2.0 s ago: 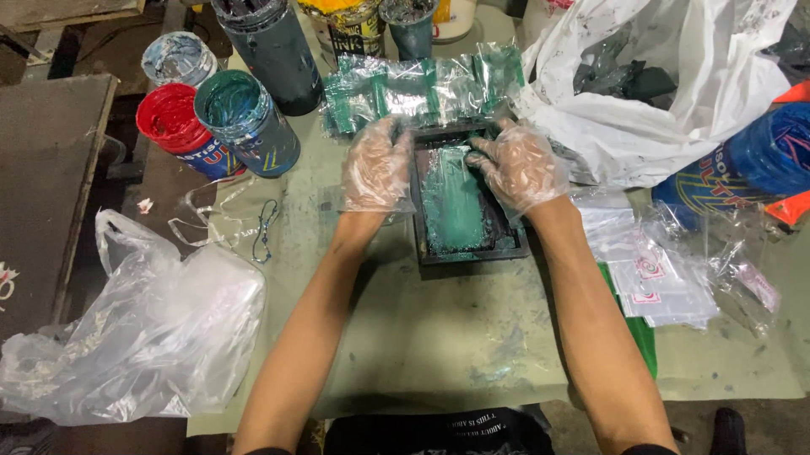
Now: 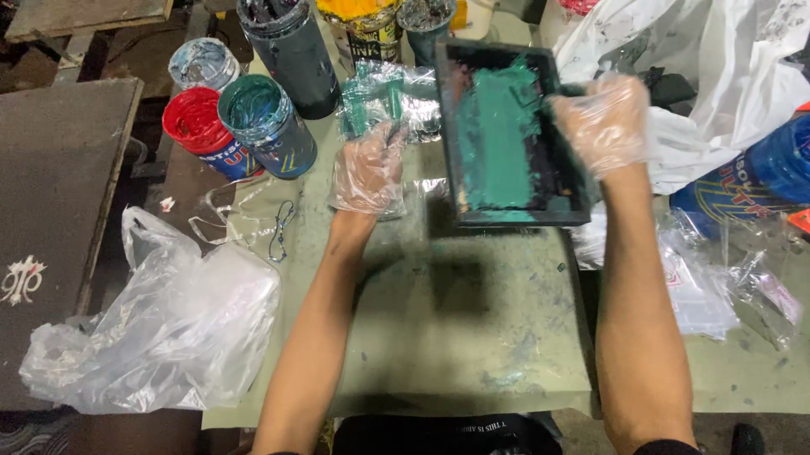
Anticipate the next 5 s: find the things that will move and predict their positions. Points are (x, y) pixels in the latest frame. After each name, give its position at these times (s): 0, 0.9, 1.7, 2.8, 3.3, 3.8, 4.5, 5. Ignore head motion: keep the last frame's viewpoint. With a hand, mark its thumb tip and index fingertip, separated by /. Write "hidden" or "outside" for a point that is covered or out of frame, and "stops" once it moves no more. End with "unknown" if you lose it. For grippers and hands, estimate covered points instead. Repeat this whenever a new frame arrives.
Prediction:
black screen-printing frame with green ink: (509, 136) (449, 159) (452, 161) (454, 163) (480, 132) (466, 154) (422, 197) (425, 201)
dark ink-soaked rag: hidden (519, 108) (500, 116) (491, 123) (575, 53) (529, 89) (465, 144) (466, 147)
left hand: (397, 129)/(394, 132) (398, 144)/(394, 142) (418, 144)/(416, 142) (418, 147)/(413, 147) (441, 97)/(419, 58) (415, 111)/(396, 80) (378, 177)/(365, 192) (380, 180)/(368, 197)
right hand: (553, 97)/(588, 122) (491, 121)/(504, 98) (481, 143)/(491, 128) (485, 132)/(485, 107) (557, 47)/(562, 39) (503, 82)/(506, 73) (445, 147)/(449, 136) (447, 154)/(451, 146)

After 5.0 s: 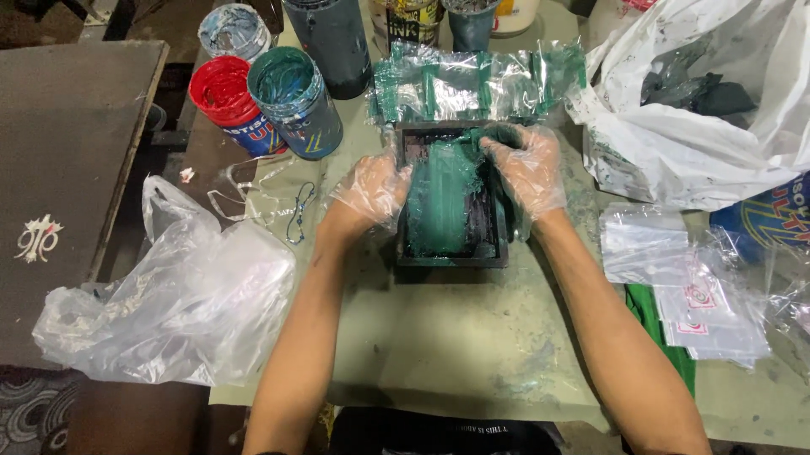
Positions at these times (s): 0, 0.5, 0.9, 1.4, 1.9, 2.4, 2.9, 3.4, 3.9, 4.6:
dark ink-soaked rag: (501, 140) (500, 143) (501, 145) (499, 143) (498, 144) (479, 156) (451, 160) (448, 189) (445, 220) hidden
left hand: (408, 168)/(393, 185) (410, 171)/(390, 191) (409, 168)/(389, 190) (414, 171)/(390, 188) (411, 179)/(391, 189) (414, 164)/(385, 186) (438, 140)/(427, 116) (427, 158)/(426, 131) (426, 149)/(421, 129) (430, 150)/(427, 123)
right hand: (481, 146)/(486, 138) (479, 145)/(482, 138) (483, 145)/(486, 139) (477, 148)/(482, 141) (480, 155)/(484, 151) (464, 160)/(466, 149) (451, 150)/(448, 164) (458, 167)/(452, 149) (456, 239)/(460, 227) (447, 158)/(445, 144)

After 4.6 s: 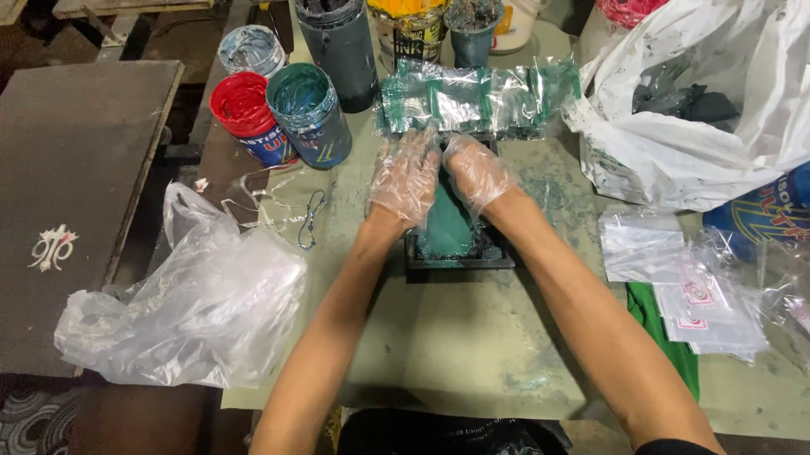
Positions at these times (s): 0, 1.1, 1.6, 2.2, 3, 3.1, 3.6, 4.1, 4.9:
dark ink-soaked rag: hidden (448, 175) (447, 165) (449, 209) (449, 220) (449, 221) (450, 226) (445, 186) (473, 154)
left hand: (440, 161)/(436, 136) (438, 158)/(431, 129) (435, 148)/(412, 110) (447, 172)/(441, 161) (434, 160)/(429, 136) (432, 159)/(427, 151) (423, 162)/(417, 149) (424, 158)/(416, 148) (438, 156)/(426, 151)
right hand: (453, 170)/(451, 156) (458, 191)/(455, 176) (457, 181)/(453, 171) (453, 224)/(462, 219) (455, 173)/(457, 166) (462, 180)/(464, 170) (460, 241)/(463, 239) (458, 197)/(453, 190) (477, 160)/(480, 152)

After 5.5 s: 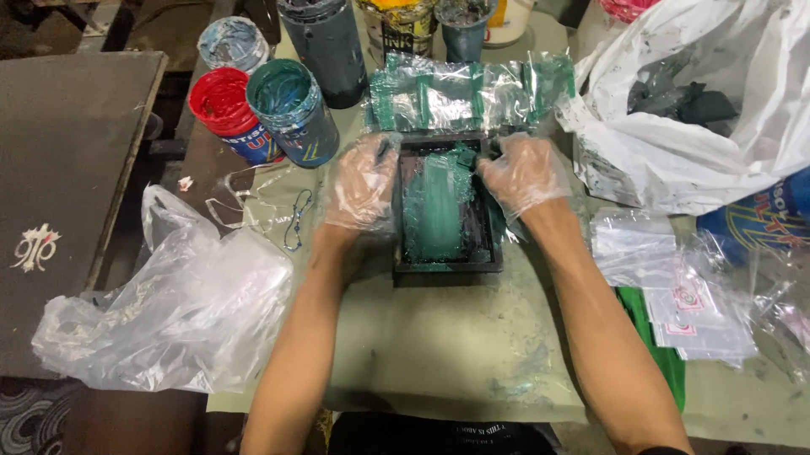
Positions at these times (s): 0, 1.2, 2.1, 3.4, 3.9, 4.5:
black screen-printing frame with green ink: (447, 203) (517, 150) (459, 156) (446, 157) (443, 162) (446, 155)
dark ink-soaked rag: (489, 154) hidden hidden (482, 115) (473, 124) (471, 113)
clear plastic strip with green bands: (475, 212) (428, 216) (463, 170) hidden hidden (448, 192)
left hand: (396, 148)/(385, 139) (372, 214)/(356, 202) (408, 143)/(396, 153) (404, 165)/(390, 131) (404, 159)/(385, 123) (396, 152)/(389, 140)
right hand: (478, 168)/(495, 164) (562, 109)/(574, 121) (511, 111)/(521, 104) (503, 101)/(504, 83) (473, 126)/(479, 106) (466, 104)/(463, 100)

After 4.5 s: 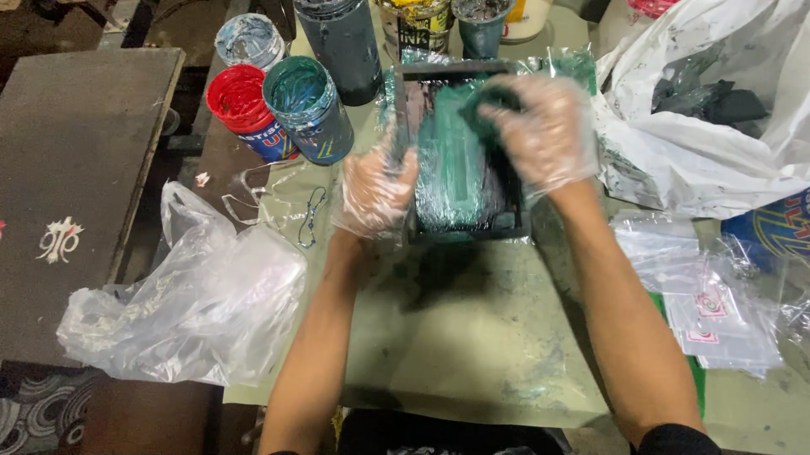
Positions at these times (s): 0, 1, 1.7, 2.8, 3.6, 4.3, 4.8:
black screen-printing frame with green ink: (461, 152) (419, 187) (405, 199) (403, 199) (404, 200) (403, 197) (399, 202)
dark ink-soaked rag: (487, 109) (466, 136) (445, 151) (440, 157) (437, 158) (432, 158) (420, 156)
clear plastic strip with green bands: (462, 190) hidden (405, 204) stops
left hand: (409, 148)/(402, 136) (371, 162)/(359, 176) (361, 170)/(354, 169) (358, 175)/(349, 172) (361, 179)/(349, 178) (386, 148)/(391, 150) (374, 158)/(380, 137)
right hand: (482, 100)/(480, 96) (452, 139)/(456, 120) (433, 162)/(438, 146) (435, 171)/(438, 153) (433, 168)/(433, 154) (445, 178)/(435, 159) (433, 171)/(431, 167)

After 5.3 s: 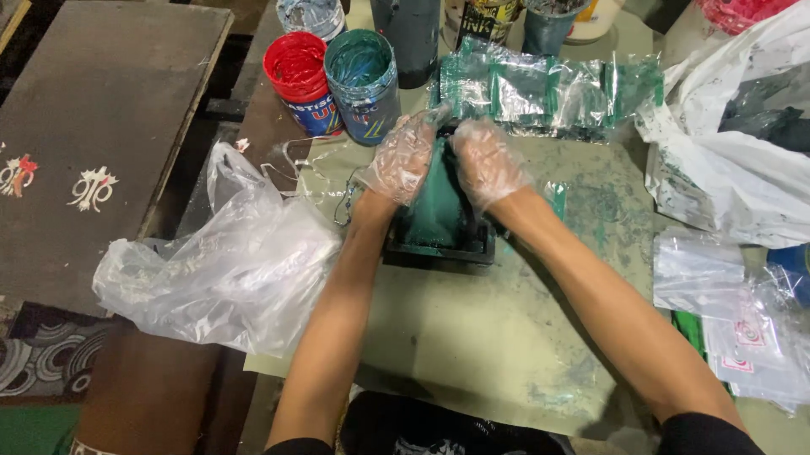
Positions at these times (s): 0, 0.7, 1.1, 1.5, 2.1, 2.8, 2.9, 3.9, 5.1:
dark ink-soaked rag: (451, 142) (445, 161) (440, 175) (441, 187) (442, 203) (440, 174) (437, 186) hidden (461, 174)
left hand: (426, 169)/(431, 132) (420, 142)/(435, 122) (439, 158)/(436, 121) (429, 156)/(429, 123) (433, 164)/(431, 129) (432, 158)/(433, 127) (433, 158)/(435, 124) (425, 151)/(423, 127) (424, 157)/(421, 126)
right hand: (464, 159)/(465, 159) (485, 198)/(501, 207) (459, 184)/(468, 196) (443, 154)/(448, 166) (448, 236)/(449, 239) (427, 189)/(431, 186) (431, 204)/(436, 200) (446, 165)/(446, 164) (464, 175)/(474, 175)

